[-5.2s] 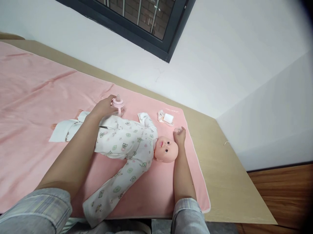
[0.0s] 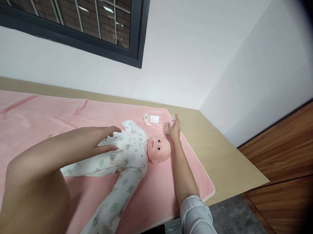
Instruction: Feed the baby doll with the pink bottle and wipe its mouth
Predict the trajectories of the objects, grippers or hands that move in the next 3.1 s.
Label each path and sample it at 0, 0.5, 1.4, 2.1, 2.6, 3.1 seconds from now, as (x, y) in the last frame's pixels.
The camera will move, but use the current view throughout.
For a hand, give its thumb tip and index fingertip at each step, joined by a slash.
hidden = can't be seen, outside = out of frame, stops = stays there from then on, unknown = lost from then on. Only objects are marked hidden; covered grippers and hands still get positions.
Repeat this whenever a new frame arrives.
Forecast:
pink baby bottle: (170, 126) (171, 123) (132, 115) (99, 120) (100, 120) (102, 125)
clear bottle cap: (174, 118) (176, 116) (176, 107) (167, 131) stops
right hand: (170, 123)/(175, 114) (171, 119)/(180, 111) (169, 111)/(186, 98) (164, 132)/(170, 125) (166, 129)/(171, 125) (167, 128)/(171, 125)

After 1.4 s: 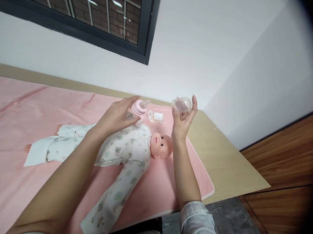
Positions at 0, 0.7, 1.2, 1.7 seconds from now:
pink baby bottle: (137, 110) (105, 114) (106, 113) (109, 118)
clear bottle cap: (182, 105) (169, 129) stops
left hand: (138, 117)/(139, 98) (106, 119)/(105, 110) (108, 119)/(101, 107) (111, 107)/(100, 90)
right hand: (174, 108)/(192, 96) (167, 129)/(173, 123) (168, 127)/(174, 123) (170, 125)/(174, 123)

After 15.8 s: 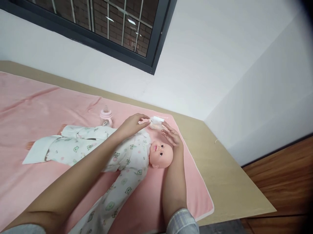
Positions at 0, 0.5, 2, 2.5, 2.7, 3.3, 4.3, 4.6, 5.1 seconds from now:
folded white wipe: (156, 120) (155, 120) (152, 147) (153, 146) (153, 145) (155, 142) (158, 143) (159, 146) (158, 143)
left hand: (151, 122)/(150, 120) (157, 123)/(154, 117) (152, 148)/(150, 148) (151, 147)/(150, 148) (150, 145)/(150, 147) (152, 143)/(151, 146) (155, 144)/(153, 146) (155, 147)/(151, 148) (154, 144)/(153, 147)
right hand: (167, 131)/(164, 123) (170, 135)/(162, 124) (162, 135)/(156, 132) stops

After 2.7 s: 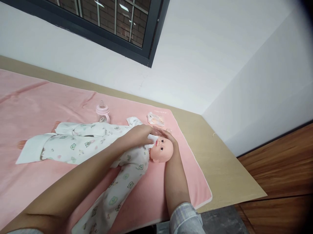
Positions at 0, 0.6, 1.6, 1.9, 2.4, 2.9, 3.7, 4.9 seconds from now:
folded white wipe: (152, 140) (155, 137) (157, 138) (158, 141) (158, 138) (156, 136) (155, 142) (156, 137)

